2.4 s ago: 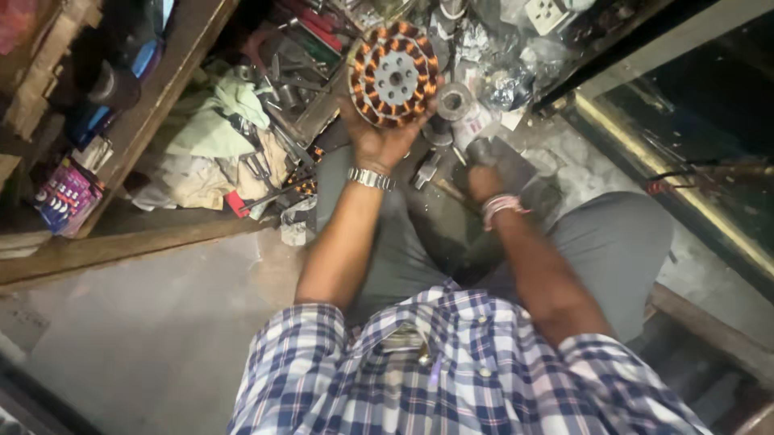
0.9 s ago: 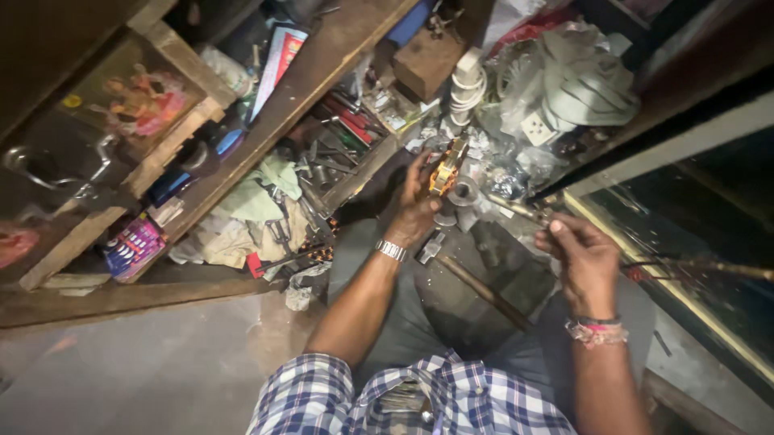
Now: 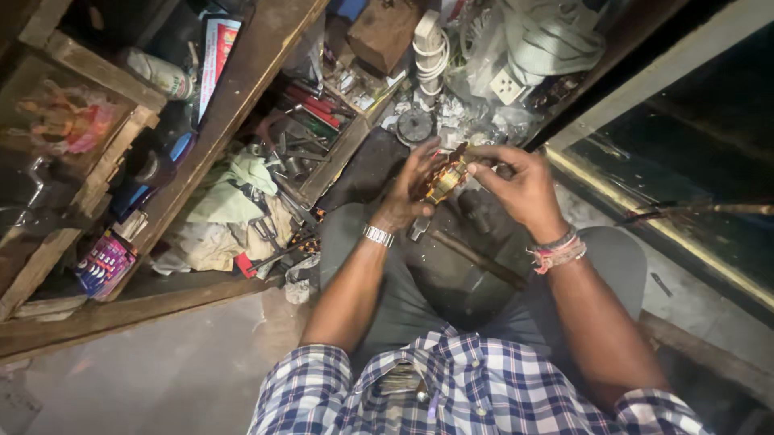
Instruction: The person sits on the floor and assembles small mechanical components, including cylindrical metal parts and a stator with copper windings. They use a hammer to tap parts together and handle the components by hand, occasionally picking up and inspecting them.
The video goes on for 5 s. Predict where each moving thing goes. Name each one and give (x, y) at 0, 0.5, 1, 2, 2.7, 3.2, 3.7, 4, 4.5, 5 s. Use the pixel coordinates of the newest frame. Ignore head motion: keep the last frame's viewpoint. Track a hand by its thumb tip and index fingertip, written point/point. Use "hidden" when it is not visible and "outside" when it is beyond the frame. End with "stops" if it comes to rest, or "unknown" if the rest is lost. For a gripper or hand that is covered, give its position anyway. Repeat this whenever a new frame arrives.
stator with copper windings: (446, 176) (439, 182) (434, 181) (435, 182) (436, 185) (404, 151) (419, 154) (427, 155) (458, 176) (472, 187)
steel motor shaft: (484, 158) (481, 164) (476, 165) (488, 163) (490, 164) (508, 180) (468, 166) (453, 178) (447, 170) (466, 179)
left hand: (429, 214)/(437, 138) (417, 211)/(443, 145) (412, 206)/(444, 146) (397, 205)/(443, 143) (402, 209)/(445, 151) (354, 159)/(415, 131) (376, 168)/(419, 138) (396, 172)/(421, 137) (451, 209)/(434, 136) (471, 232)/(442, 139)
right hand: (474, 168)/(473, 150) (467, 170)/(466, 155) (462, 167)/(457, 155) (471, 172)/(463, 153) (468, 171)/(467, 155) (488, 199)/(494, 188) (472, 173)/(488, 164) (454, 193)/(468, 182) (467, 197)/(465, 194) (476, 207)/(474, 190)

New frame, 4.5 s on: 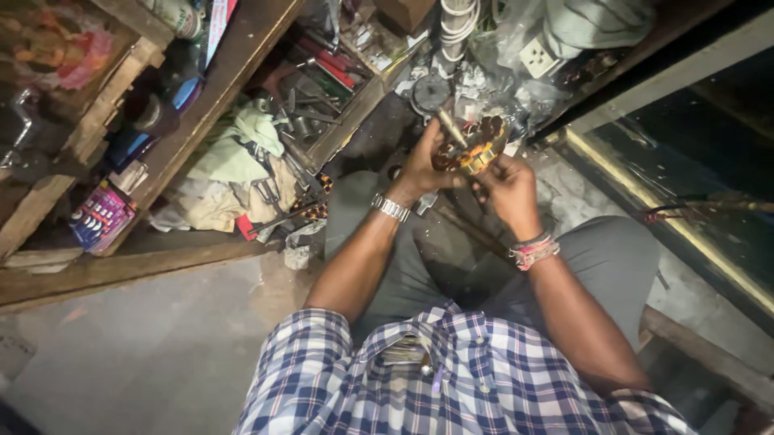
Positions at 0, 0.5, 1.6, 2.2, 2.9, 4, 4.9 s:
stator with copper windings: (473, 147) (486, 160) (492, 168) (462, 126) (485, 150) (468, 145) (466, 147)
steel motor shaft: (461, 140) (479, 152) (489, 148) (470, 149) (473, 144) (462, 144) (461, 145)
left hand: (464, 182)/(451, 102) (482, 208)/(461, 105) (442, 196)/(459, 111) (447, 146)/(447, 113) (456, 158)/(463, 115) (421, 142)/(450, 120) (416, 142)/(453, 123)
right hand: (479, 171)/(477, 168) (487, 182)/(486, 164) (504, 188)/(478, 180) (478, 171)/(472, 172) (473, 165)/(464, 168) (497, 145)/(497, 123) (489, 165)/(493, 131)

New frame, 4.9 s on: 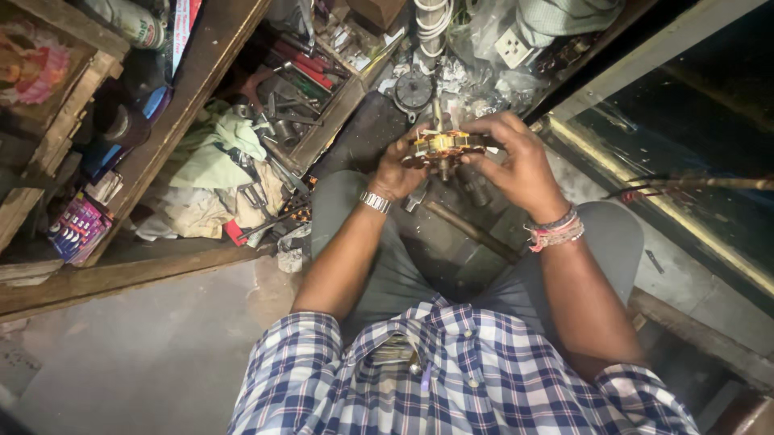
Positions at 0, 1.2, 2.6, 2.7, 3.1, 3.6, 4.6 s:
stator with copper windings: (446, 145) (445, 141) (458, 132) (465, 138) (455, 127) (458, 146) (450, 138)
left hand: (397, 142)/(435, 121) (404, 140)/(428, 116) (428, 141)/(432, 116) (436, 145)/(435, 117) (427, 134)/(432, 115) (453, 180)/(443, 133) (422, 138)/(442, 136)
right hand: (468, 162)/(469, 127) (465, 158)/(468, 122) (450, 157)/(454, 149) (452, 158)/(451, 154) (455, 161)/(448, 164) (454, 177)/(456, 168) (442, 178)/(485, 118)

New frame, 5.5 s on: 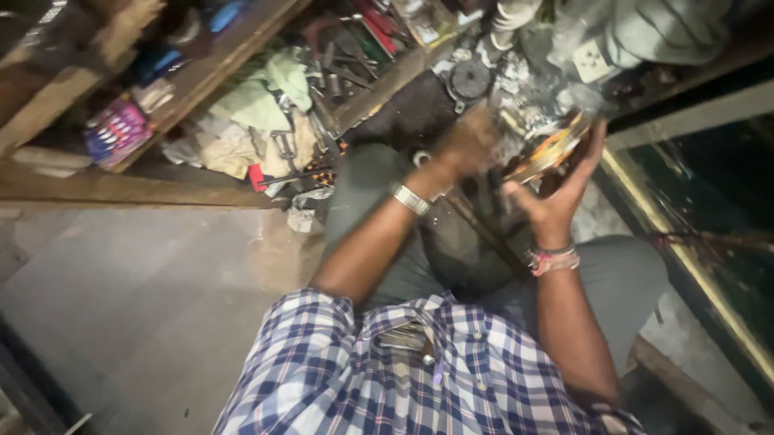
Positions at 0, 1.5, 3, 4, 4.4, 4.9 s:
stator with copper windings: (550, 150) (639, 187) (580, 195) (589, 186) (606, 176) (608, 102)
steel motor shaft: (532, 141) (623, 178) (563, 186) (572, 177) (593, 160) (574, 105)
large ribbed steel pipe: hidden (490, 150) (509, 170) (510, 119) (497, 113) (505, 118)
left hand: (488, 135)/(485, 109) (494, 121)/(532, 130) (521, 154)/(558, 142) (517, 148)/(526, 89) (506, 138)/(505, 89) (512, 142)/(510, 91)
right hand: (504, 190)/(601, 130) (713, 226)/(654, 149) (663, 209)/(588, 156) (654, 209)/(605, 151) (654, 196)/(618, 152) (575, 148)/(653, 55)

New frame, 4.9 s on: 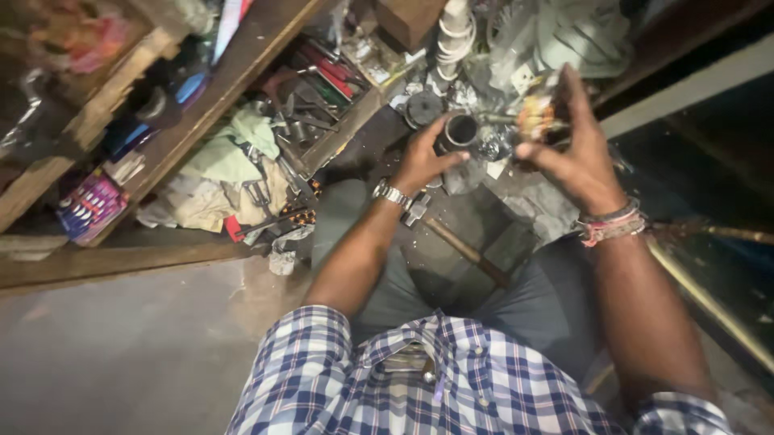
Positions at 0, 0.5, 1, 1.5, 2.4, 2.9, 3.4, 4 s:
stator with copper windings: (541, 111) (456, 120) (456, 124) (465, 126) stops
steel motor shaft: (514, 117) (496, 119) (479, 120) (464, 121) stops
hammer with wooden handle: (460, 247) (460, 247) (460, 247) (460, 247) (468, 230) (556, 254) (576, 203) (550, 242)
thick steel bushing: hidden hidden hidden hidden (366, 135) (465, 88) (466, 104) (336, 94)
left hand: (468, 157)/(458, 112) (457, 170)/(453, 129) (456, 166)/(454, 138) (406, 177)/(406, 174) (388, 134)/(371, 128) (470, 118)/(468, 26) (470, 132)/(459, 69) (353, 82)/(311, 62)
right hand: (519, 155)/(569, 68) (452, 179)/(448, 78) (450, 177)/(453, 78) (476, 209)/(483, 202) (450, 227)/(446, 218) (540, 281)/(545, 245) (555, 213)/(568, 174) (543, 237)/(540, 224)

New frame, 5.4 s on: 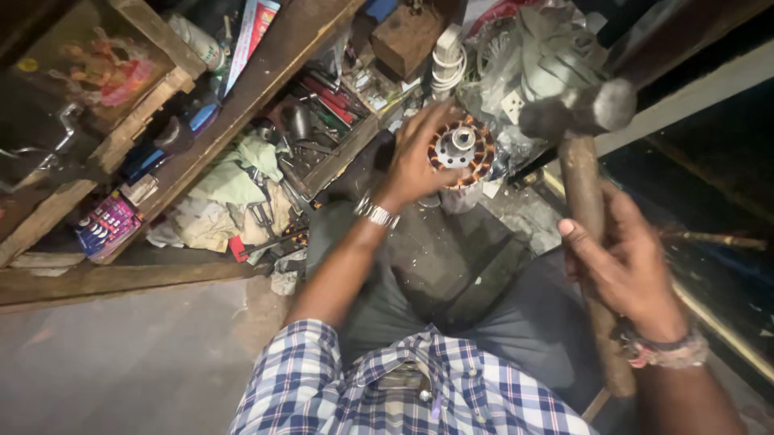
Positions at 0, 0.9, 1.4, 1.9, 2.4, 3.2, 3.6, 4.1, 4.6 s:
stator with copper windings: (460, 151) (464, 149) (461, 145) (463, 144) (458, 136) (462, 144) (460, 139) (458, 145) (466, 135)
hammer with wooden handle: (587, 217) (619, 209) (654, 215) (639, 152) (542, 200) (652, 217) (536, 197) (520, 197) (438, 205)
left hand: (466, 173)/(444, 103) (466, 191)/(419, 108) (462, 190)/(414, 105) (464, 184)/(414, 102) (461, 180)/(420, 100) (462, 186)/(420, 103) (461, 186)/(417, 100) (455, 183)/(418, 96) (462, 176)/(409, 111)
right hand: (566, 228)/(582, 184) (582, 211)/(584, 197) (663, 196)/(642, 186) (595, 218)/(611, 174) (529, 205)/(545, 181) (618, 202)/(630, 157) (517, 190)/(529, 170) (505, 185)/(531, 165) (435, 211)/(421, 150)

